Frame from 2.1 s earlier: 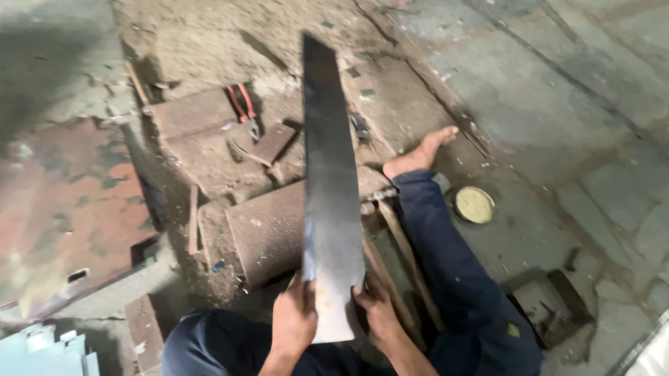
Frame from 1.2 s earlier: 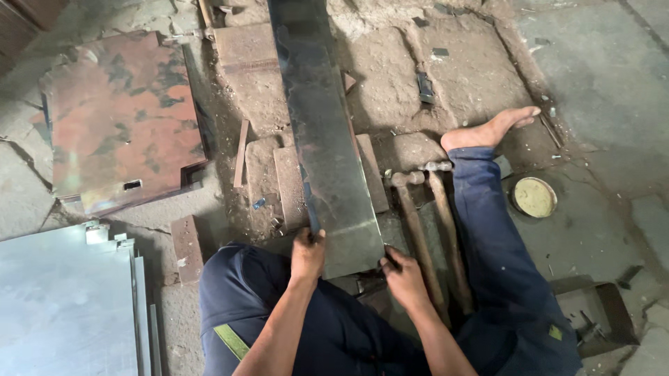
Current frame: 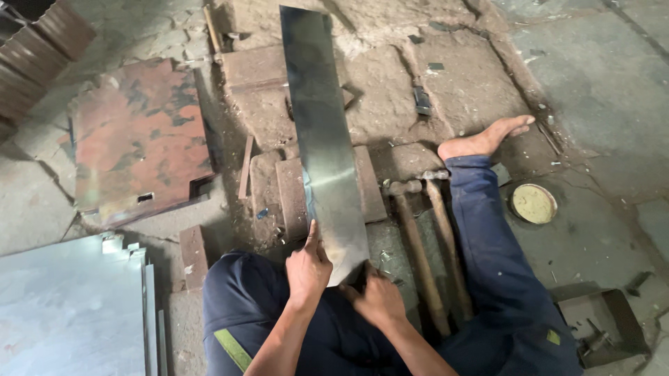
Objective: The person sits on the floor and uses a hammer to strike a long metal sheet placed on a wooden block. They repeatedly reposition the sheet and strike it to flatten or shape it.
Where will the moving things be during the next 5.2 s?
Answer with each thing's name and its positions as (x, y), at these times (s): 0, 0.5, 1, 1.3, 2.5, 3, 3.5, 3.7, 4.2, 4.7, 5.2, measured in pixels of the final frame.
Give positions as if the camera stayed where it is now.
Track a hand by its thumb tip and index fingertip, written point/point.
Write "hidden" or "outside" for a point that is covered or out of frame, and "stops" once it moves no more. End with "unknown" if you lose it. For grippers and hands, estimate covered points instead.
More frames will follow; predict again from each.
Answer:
long dark metal sheet with blue edge: (323, 144) (334, 134) (336, 139) (338, 132) (332, 136) (332, 131) (336, 144) (335, 146) (336, 148) (338, 147) (349, 143)
left hand: (321, 242)/(311, 217) (320, 231)/(304, 213) (320, 228)/(316, 217) (324, 229)/(323, 220) (324, 227)/(322, 235) (324, 225)/(322, 230) (320, 230)/(324, 230) (321, 230)/(325, 232) (327, 228)/(331, 234) (323, 224)/(327, 225) (332, 233)/(333, 230)
right hand: (344, 286)/(370, 261) (353, 264)/(368, 253) (363, 250)/(384, 231) (361, 250)/(384, 226) (360, 269)/(379, 236) (372, 248)/(375, 234) (380, 250)/(379, 253) (379, 248)/(384, 244) (377, 253)/(387, 243) (382, 245)/(386, 240) (405, 228)/(404, 229)

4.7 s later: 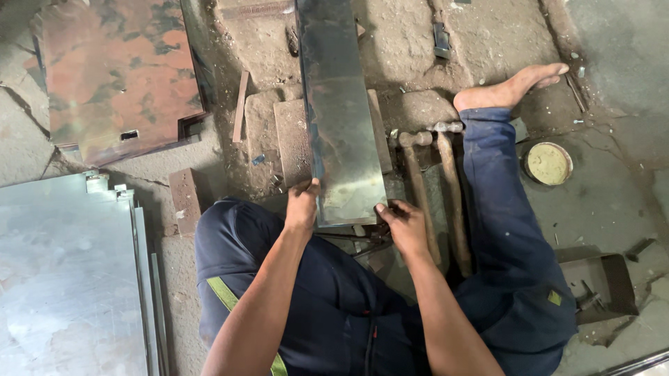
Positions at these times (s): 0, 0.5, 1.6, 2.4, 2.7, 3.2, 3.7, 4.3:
long dark metal sheet with blue edge: (337, 94) (350, 89) (342, 88) (333, 71) (331, 74) (331, 78) (338, 56) (293, 74)
left hand: (316, 181)/(321, 182) (325, 191)/(326, 188) (320, 184)/(328, 185) (324, 185)/(329, 186) (325, 186)/(324, 195) (324, 188)/(321, 192) (344, 202)/(356, 208) (353, 202)/(363, 209)
right hand: (379, 206)/(383, 202) (405, 190)/(403, 190) (391, 198)/(396, 186) (383, 206)/(390, 193) (379, 208)/(388, 194) (373, 202)/(384, 196) (366, 208)/(377, 193) (338, 231)/(340, 203)

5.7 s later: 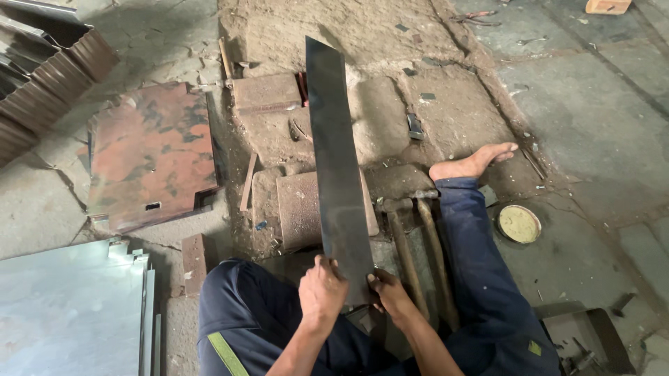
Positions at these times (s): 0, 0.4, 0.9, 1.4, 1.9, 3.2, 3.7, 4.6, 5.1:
long dark metal sheet with blue edge: (336, 169) (342, 165) (341, 172) (337, 161) (346, 174) (344, 161) (347, 170) (313, 150) (316, 160)
left hand: (333, 261)/(327, 266) (334, 256)/(328, 258) (318, 259)/(317, 269) (323, 252)/(335, 261) (340, 261)/(340, 270) (338, 263)/(332, 272) (336, 256)/(335, 264) (324, 249)/(313, 255) (289, 194)/(278, 191)
right hand: (368, 275)/(361, 281) (360, 276)/(353, 282) (368, 274)/(370, 266) (350, 258)/(361, 246) (392, 273)/(401, 267) (366, 279)/(373, 295) (388, 264)/(393, 269) (358, 235)/(364, 245) (355, 236)/(363, 242)

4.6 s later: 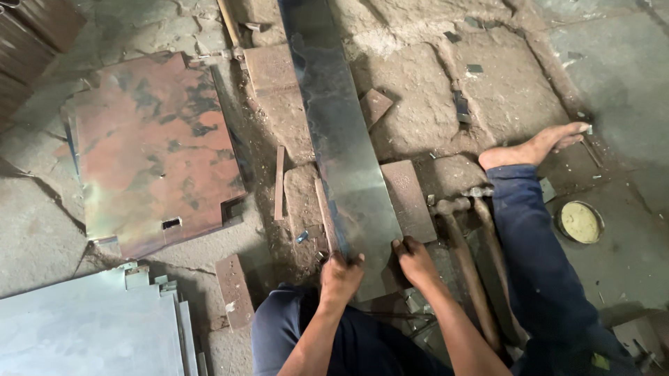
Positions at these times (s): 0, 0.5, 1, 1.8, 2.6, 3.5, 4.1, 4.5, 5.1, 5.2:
long dark metal sheet with blue edge: (339, 141) (344, 153) (340, 146) (340, 146) (342, 148) (351, 163) (350, 163) (347, 164) (352, 169) (352, 169)
left hand: (358, 256)/(344, 260) (329, 204)/(310, 198) (334, 142)/(301, 130) (321, 149)/(312, 156) (321, 150)/(311, 158) (322, 151)/(307, 158) (350, 257)/(340, 267) (351, 262)/(337, 261) (344, 266)/(335, 260) (344, 266)/(335, 259)
right hand: (395, 240)/(399, 249) (395, 243)/(399, 246) (394, 250)/(405, 247) (395, 253)/(403, 253) (394, 253)/(402, 257) (410, 257)/(410, 259) (403, 268)/(407, 254) (399, 298)/(411, 252) (392, 300)/(412, 251) (403, 295)/(410, 253)

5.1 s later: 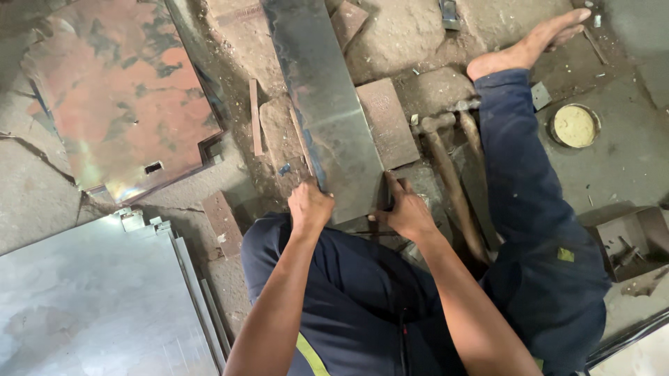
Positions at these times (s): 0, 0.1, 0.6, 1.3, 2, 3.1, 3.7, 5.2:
long dark metal sheet with blue edge: (325, 92) (324, 92) (320, 86) (318, 80) (323, 88) (319, 79) stops
right hand: (375, 219)/(393, 172) (384, 213)/(391, 173) (388, 210)/(386, 180) (389, 208)/(390, 177) (413, 193)/(412, 188) (390, 187)/(391, 186) stops

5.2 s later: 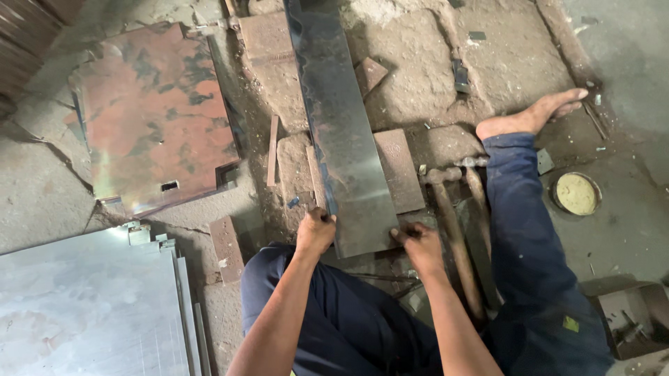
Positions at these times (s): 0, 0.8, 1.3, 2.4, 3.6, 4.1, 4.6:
long dark metal sheet with blue edge: (337, 120) (336, 97) (448, 49) (451, 115) stops
long dark metal sheet with rust patches: hidden (317, 132) (332, 105) (334, 112) (339, 118) (340, 123) (333, 89)
left hand: (332, 217)/(328, 221) (335, 212)/(327, 212) (335, 218)/(327, 219) (336, 204)/(333, 208) (334, 206)/(327, 213) (335, 204)/(327, 208) (336, 201)/(324, 202)
right hand: (393, 232)/(399, 229) (407, 206)/(413, 190) (510, 157)/(513, 134) (390, 244)/(400, 224) (463, 234)/(464, 225) (440, 241)/(441, 232) (411, 262)/(411, 231)

